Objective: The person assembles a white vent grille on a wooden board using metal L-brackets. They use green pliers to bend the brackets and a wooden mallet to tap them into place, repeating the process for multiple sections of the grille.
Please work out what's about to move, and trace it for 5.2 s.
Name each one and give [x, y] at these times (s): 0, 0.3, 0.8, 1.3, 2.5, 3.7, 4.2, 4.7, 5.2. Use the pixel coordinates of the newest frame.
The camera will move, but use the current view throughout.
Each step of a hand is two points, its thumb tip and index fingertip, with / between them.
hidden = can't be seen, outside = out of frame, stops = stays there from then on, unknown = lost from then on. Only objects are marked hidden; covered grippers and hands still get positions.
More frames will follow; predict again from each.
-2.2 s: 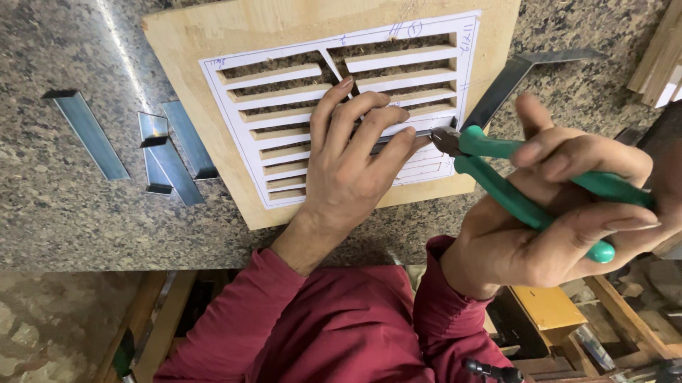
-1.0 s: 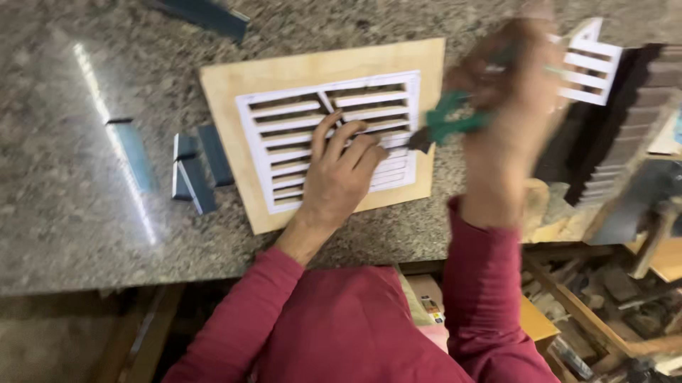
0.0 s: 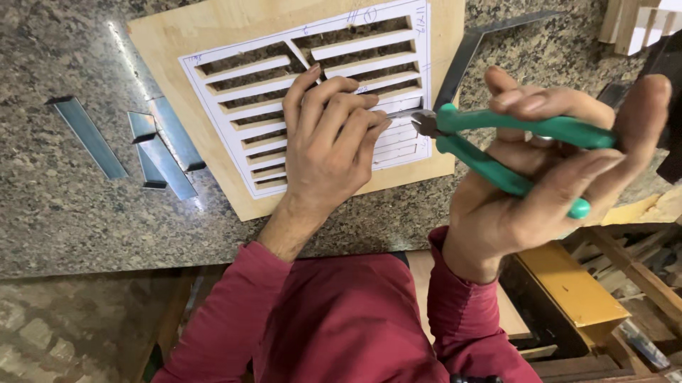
green-handled pliers: [490, 144] [470, 140] [459, 171] [486, 149] [485, 130] [477, 196] stops
wooden mallet block: [599, 190] [599, 190] [599, 190] [599, 190] [599, 190] [599, 190] [599, 190] [596, 204] [594, 187]
long V-bent steel strip: [475, 34] [475, 34] [475, 34] [475, 34] [475, 34] [475, 34] [475, 34] [378, 39] [319, 119]
blue steel L-bracket: [401, 113] [395, 114] [397, 115] [397, 112] hidden [390, 95] [374, 96] [358, 96] [358, 96]
left hand: [382, 119]/[375, 122] [381, 119]/[374, 122] [380, 117]/[368, 117] [383, 118]/[377, 116] [387, 112]/[388, 104] [367, 119]/[380, 115] [417, 121]/[401, 83] [353, 92]/[345, 71] [310, 149]/[304, 138]
right hand: [603, 172]/[651, 103] [571, 172]/[584, 105] [553, 223]/[502, 180] [609, 184]/[608, 123] [606, 171]/[586, 106] [555, 153]/[539, 139] [559, 184]/[564, 172] [571, 220]/[600, 215] [607, 224]/[600, 201]

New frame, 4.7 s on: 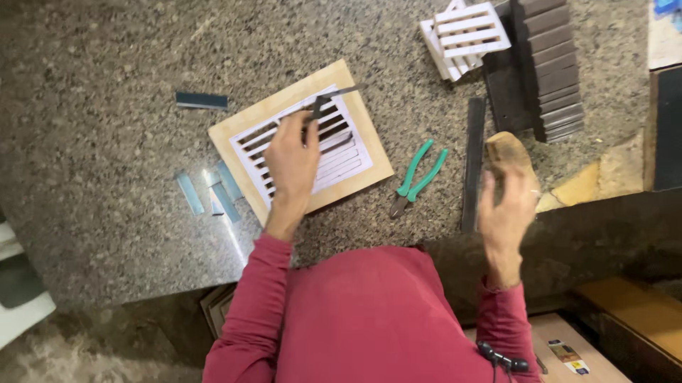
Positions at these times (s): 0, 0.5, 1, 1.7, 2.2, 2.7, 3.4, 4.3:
wooden mallet block: [511, 165] [510, 158] [453, 152] [437, 137] [431, 137] stops
long V-bent steel strip: [321, 99] [302, 146] [302, 151] [301, 151] [296, 150] [281, 146] stops
left hand: [313, 123]/[307, 115] [300, 161]/[294, 153] [301, 168]/[296, 164] [302, 168]/[295, 160] [291, 156]/[284, 141] [276, 160]/[269, 149] [273, 160]/[265, 149] [271, 164]/[264, 155]
right hand: [487, 173]/[503, 163] [518, 171]/[516, 164] [455, 165]/[463, 149] [429, 156]/[445, 129] [344, 149]/[333, 141] [343, 143]/[333, 140] [340, 141]/[333, 139] [337, 147]/[327, 141]

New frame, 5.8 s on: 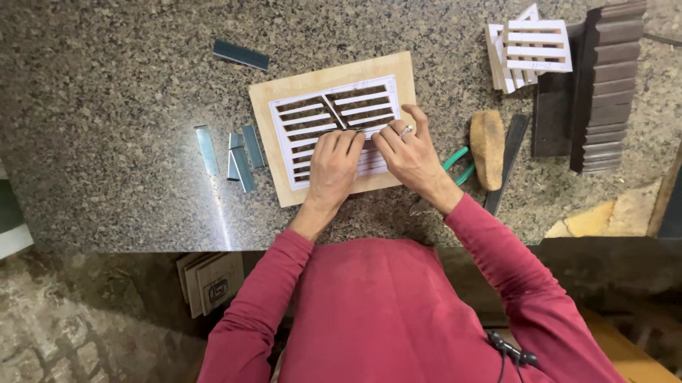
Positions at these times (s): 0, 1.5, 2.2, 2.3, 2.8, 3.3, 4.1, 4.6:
wooden mallet block: [487, 149] [494, 151] [436, 143] [436, 149] [389, 153] [371, 160] [503, 150] [487, 143]
long V-bent steel strip: [360, 131] [347, 136] [352, 136] [351, 139] [351, 134] [348, 141] [353, 132] [353, 132]
blue steel L-bracket: [243, 169] [243, 169] [243, 169] [243, 169] [243, 169] [243, 169] [243, 169] [228, 174]
left hand: [356, 150]/[361, 134] [345, 149]/[343, 148] [349, 150]/[348, 145] [348, 149]/[347, 144] [347, 153]/[348, 149] [342, 170]/[336, 156] [342, 181]/[336, 169] [244, 169]/[224, 160]
right hand: [383, 140]/[377, 132] [495, 163]/[506, 148] [428, 168]/[457, 138] [429, 168]/[456, 139] [387, 179]/[399, 148] [377, 181]/[377, 152] [506, 166]/[516, 152] [472, 170]/[481, 163]

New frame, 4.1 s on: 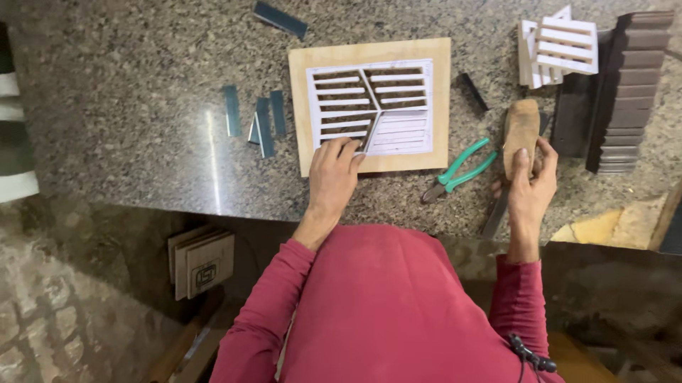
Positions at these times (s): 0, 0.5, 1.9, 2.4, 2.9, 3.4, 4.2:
wooden mallet block: [520, 139] [504, 133] stops
blue steel L-bracket: [474, 93] [474, 93] [474, 93] [474, 93] [472, 89] [405, 119] [400, 113]
blue steel L-bracket: [264, 133] [247, 138] [345, 166] [368, 166] [408, 168] [403, 164] [388, 151]
left hand: [360, 157]/[356, 144] [262, 138]/[243, 127] [352, 181]/[357, 166] [347, 174]/[354, 165] [380, 181]/[380, 173] [380, 174]/[379, 169] [369, 161]/[372, 157]
right hand: [522, 155]/[532, 143] [488, 156]/[497, 150] [362, 173]/[362, 160] [432, 156]/[441, 143] [484, 101]/[488, 93] [431, 128]/[426, 124] [426, 118]/[417, 108]

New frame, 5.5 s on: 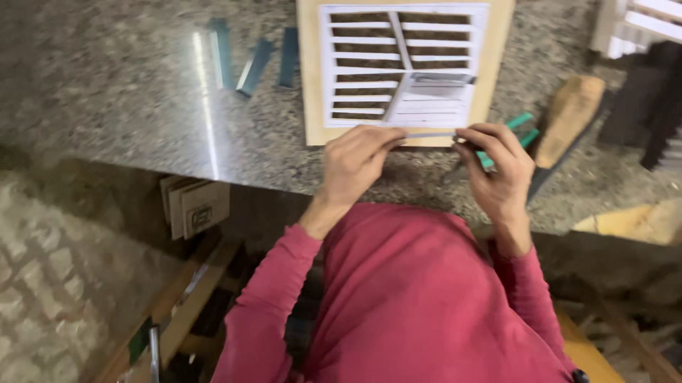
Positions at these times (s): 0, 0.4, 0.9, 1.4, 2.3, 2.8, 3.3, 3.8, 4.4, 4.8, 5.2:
blue steel L-bracket: [428, 135] [421, 143] [426, 156] hidden hidden [411, 168] stops
blue steel L-bracket: [254, 67] [254, 67] [257, 68] [261, 92] stops
blue steel L-bracket: [289, 57] [289, 57] [289, 57] [289, 57] [435, 119] [439, 93] [441, 91] [444, 87] stops
left hand: [392, 142]/[400, 132] [341, 114]/[336, 104] [244, 97]/[231, 85] [240, 85]/[225, 65] [427, 155]/[430, 145] [404, 102]/[406, 88] [409, 96]/[413, 85] [420, 96]/[426, 87] [415, 98]/[428, 89] stops
right hand: [457, 144]/[461, 128] [447, 145]/[451, 132] [451, 149]/[452, 138] [442, 157]/[441, 147] [447, 136]/[449, 126] [469, 107]/[467, 94] [477, 108]/[469, 91] [471, 106]/[467, 92] [486, 103]/[488, 93] [482, 99]/[481, 93] [480, 98]/[480, 91]

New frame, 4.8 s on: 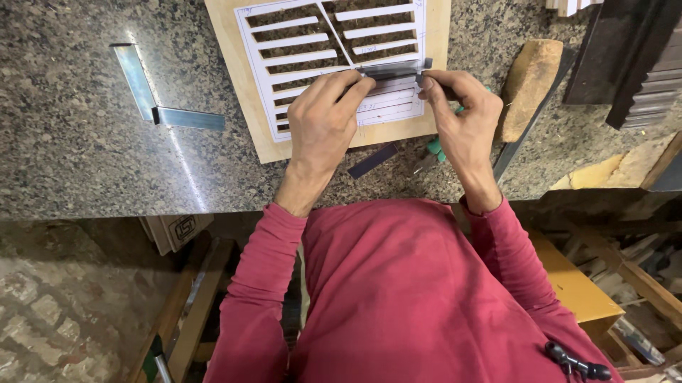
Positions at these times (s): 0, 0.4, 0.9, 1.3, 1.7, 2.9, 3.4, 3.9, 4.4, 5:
wooden board with white grille template: [334, 63] [334, 63] [334, 63] [334, 63] [334, 63] [334, 63] [334, 63] [334, 63] [350, 32] [297, 0]
green-handled pliers: [443, 140] [443, 140] [443, 140] [443, 140] [443, 140] [443, 140] [443, 140] [443, 140] [471, 161] [460, 164]
wooden mallet block: [530, 90] [530, 90] [530, 90] [530, 90] [530, 90] [452, 125] [468, 110] [525, 80] [523, 93] [523, 93]
blue steel L-bracket: [396, 67] [396, 67] [396, 67] [396, 67] [396, 67] [341, 15] outside outside stops
left hand: [352, 95]/[367, 82] [352, 94]/[367, 82] [342, 91]/[346, 75] [360, 91]/[363, 89] [369, 89]/[362, 73] [303, 26]/[299, 13] outside [393, 91]/[391, 75] [393, 66]/[399, 55] [284, 60]/[224, 20]
right hand: [429, 81]/[428, 74] [427, 80]/[427, 71] [429, 78]/[428, 71] [429, 77]/[428, 70] [440, 83]/[438, 72] [435, 148]/[476, 125] [462, 133]/[493, 101] [523, 106]/[568, 84] [428, 166]/[442, 133] [439, 149]/[483, 131]

